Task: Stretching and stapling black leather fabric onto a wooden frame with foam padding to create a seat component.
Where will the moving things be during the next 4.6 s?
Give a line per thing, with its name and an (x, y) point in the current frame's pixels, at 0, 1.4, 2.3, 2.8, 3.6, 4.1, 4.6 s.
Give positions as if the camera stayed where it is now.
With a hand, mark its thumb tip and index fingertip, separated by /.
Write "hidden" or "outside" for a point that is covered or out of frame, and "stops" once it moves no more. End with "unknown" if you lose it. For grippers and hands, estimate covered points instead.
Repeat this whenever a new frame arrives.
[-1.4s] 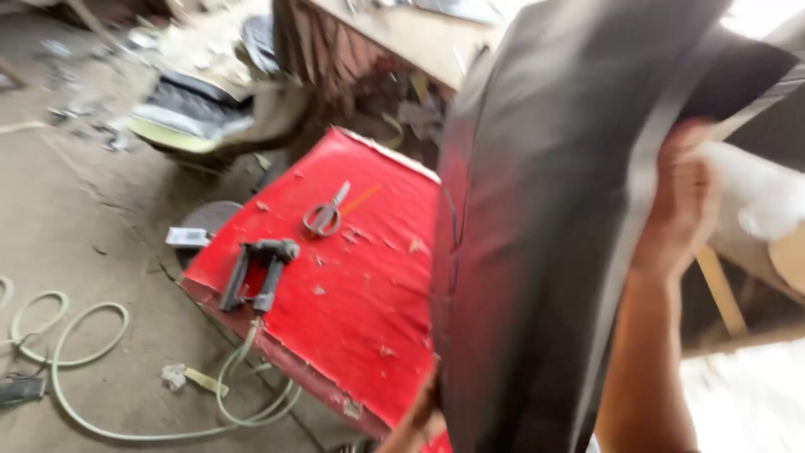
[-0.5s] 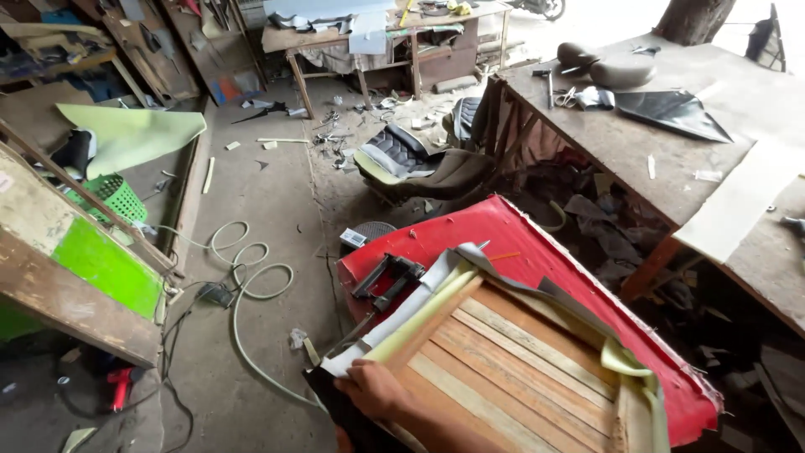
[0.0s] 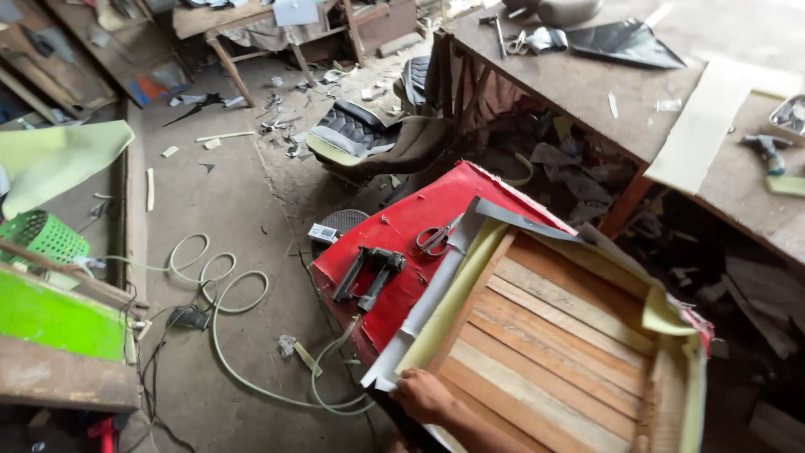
black leather seat with wooden frame and foam: (547, 340) (578, 353) (576, 365) (581, 365) (567, 359) (517, 302) (517, 302)
black pneumatic staple gun: (370, 274) (417, 377) (372, 344) (388, 280) (387, 299) stops
left hand: (420, 412)/(438, 430) (394, 437)/(385, 443) (357, 379)/(354, 368) (407, 315)/(402, 284) (408, 340)/(405, 295) (88, 302)/(88, 292) unknown
right hand: (390, 392)/(406, 397) (413, 371)/(423, 373) (625, 434)/(648, 429) outside (480, 387)/(512, 384) unknown

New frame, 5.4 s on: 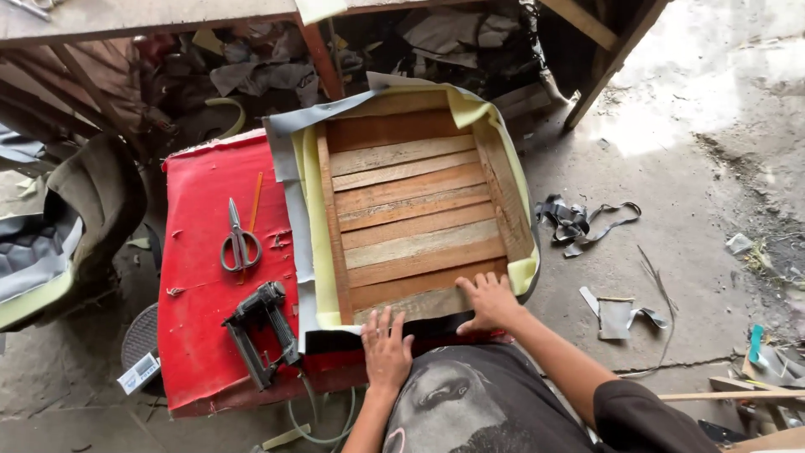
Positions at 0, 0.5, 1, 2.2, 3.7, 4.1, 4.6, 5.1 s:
black leather seat with wooden frame and foam: (409, 211) (409, 206) (411, 198) (408, 198) (430, 236) (398, 173) (385, 139) (369, 108)
left hand: (411, 336)/(403, 315) (377, 341)/(337, 328) (377, 340)/(342, 324) (350, 282)/(318, 274) (353, 361)/(291, 314) (262, 262)/(229, 210) (278, 166)/(250, 136) (215, 291)/(216, 293)
right hand: (457, 334)/(459, 280) (519, 241)/(552, 231) (504, 231)/(520, 228) (494, 276)/(501, 294) (417, 296)/(433, 268) (397, 206)/(390, 123) (374, 143)/(357, 54) (336, 102)/(318, 48)

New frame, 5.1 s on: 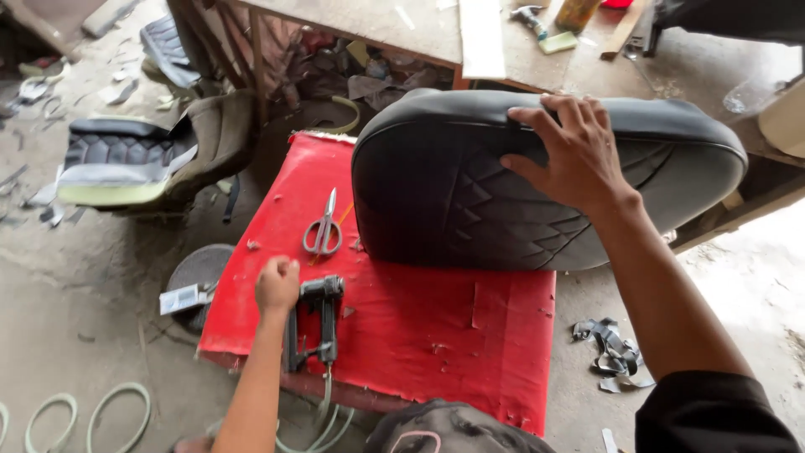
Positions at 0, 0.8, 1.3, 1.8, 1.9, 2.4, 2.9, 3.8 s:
black leather seat with wooden frame and foam: (535, 179) (506, 172) (526, 176) (543, 181) (541, 183) (530, 182) (533, 179) (547, 188)
large metal scissors: (324, 229) (326, 230) (288, 179) (375, 179) (379, 175) (429, 141) (444, 134) (298, 222)
left hand: (294, 261)/(292, 262) (332, 245)/(314, 242) (309, 202)/(288, 199) (361, 193)/(351, 176) (363, 183)/(358, 168) (397, 142)/(408, 131) (415, 135)/(422, 128) (319, 231)/(307, 242)
right hand: (507, 161)/(517, 113) (518, 135)/(519, 128) (506, 150)/(524, 126) (509, 139)/(519, 121) (514, 136)/(520, 127) (521, 135)/(528, 134) (522, 138)/(528, 135) (499, 196)/(523, 136)

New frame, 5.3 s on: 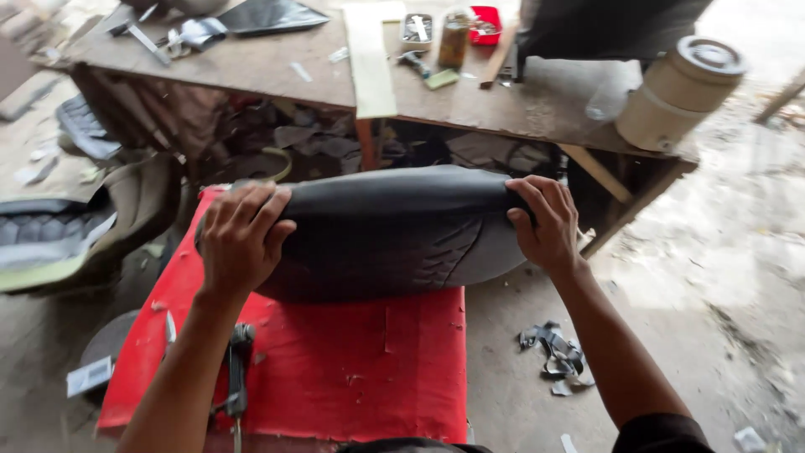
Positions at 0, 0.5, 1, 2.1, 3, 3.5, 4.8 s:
black leather seat with wooden frame and foam: (377, 233) (379, 228) (386, 224) (383, 223) (395, 212) (421, 336) (357, 293)
left hand: (297, 224)/(288, 189) (467, 198)/(456, 167) (462, 197)/(446, 166) (226, 205)/(229, 183) (223, 160)/(240, 159) (194, 343)/(182, 332) (283, 271)/(267, 226)
right hand: (507, 213)/(508, 182) (470, 207)/(474, 168) (475, 195)/(479, 166) (508, 193)/(519, 171) (559, 160)/(535, 166) (588, 290)/(554, 289) (424, 311)/(447, 254)

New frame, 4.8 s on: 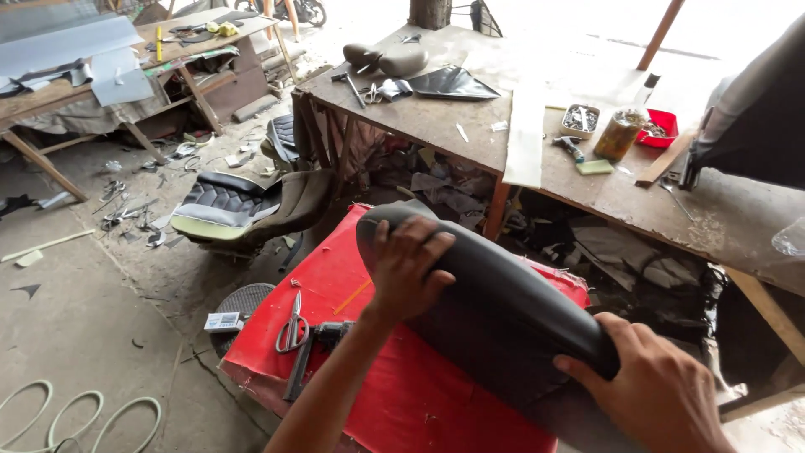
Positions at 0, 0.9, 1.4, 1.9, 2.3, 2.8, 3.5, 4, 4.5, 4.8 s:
black leather seat with wooden frame and foam: (503, 321) (508, 308) (489, 309) (507, 342) (514, 333) (530, 330) (535, 321) (536, 320) (511, 351) (517, 355)
left hand: (452, 276)/(447, 237) (600, 384)/(594, 338) (563, 396)/(571, 342) (552, 405)/(562, 345) (542, 375)/(550, 314) (532, 360)/(503, 318) (634, 369)/(613, 325) (649, 372)/(627, 325) (553, 431)/(516, 379) (556, 427)/(515, 375)
right hand: (561, 364)/(599, 319) (604, 339)/(588, 364) (574, 346)/(562, 361) (555, 359)/(577, 410) (560, 347)/(581, 406) (596, 329)/(601, 376) (578, 327)/(591, 368) (574, 338)/(586, 381) (548, 354)/(565, 405) (550, 354)/(573, 407)

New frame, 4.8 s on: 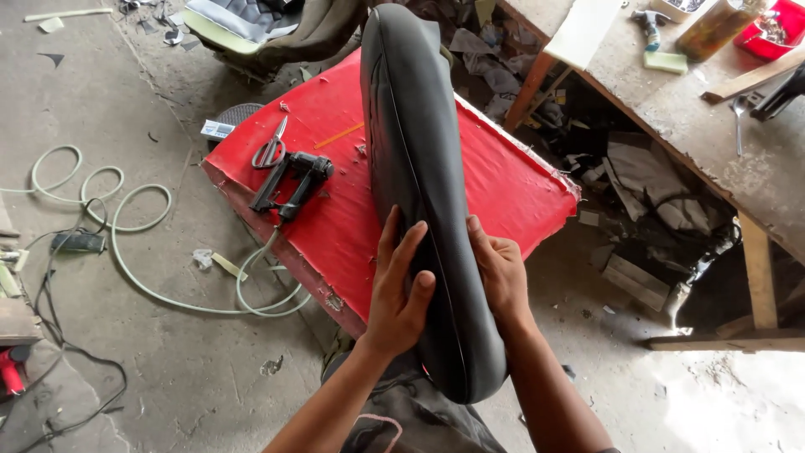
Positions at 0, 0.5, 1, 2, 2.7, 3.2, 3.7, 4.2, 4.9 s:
black leather seat with wooden frame and foam: (428, 208) (422, 210) (437, 211) (440, 216) (447, 216) (442, 219) (443, 219) (446, 220) (417, 208)
black pneumatic staple gun: (292, 184) (292, 184) (292, 184) (292, 184) (281, 182) (302, 273) (318, 277) (307, 264) (285, 223)
left hand: (428, 274)/(413, 222) (395, 268)/(394, 232) (333, 285)/(348, 296) (300, 215)/(280, 195) (262, 205)/(266, 185) (275, 293)/(275, 291) (295, 294)/(301, 292) (283, 285)/(296, 279) (298, 246)/(290, 218)
right hand: (467, 220)/(467, 271) (453, 222)/(460, 269) (353, 231)/(367, 255) (339, 258)/(358, 274) (347, 259)/(362, 278) (345, 264)/(364, 283) (348, 263)/(362, 280) (347, 261)/(360, 276) (330, 269)/(359, 217)

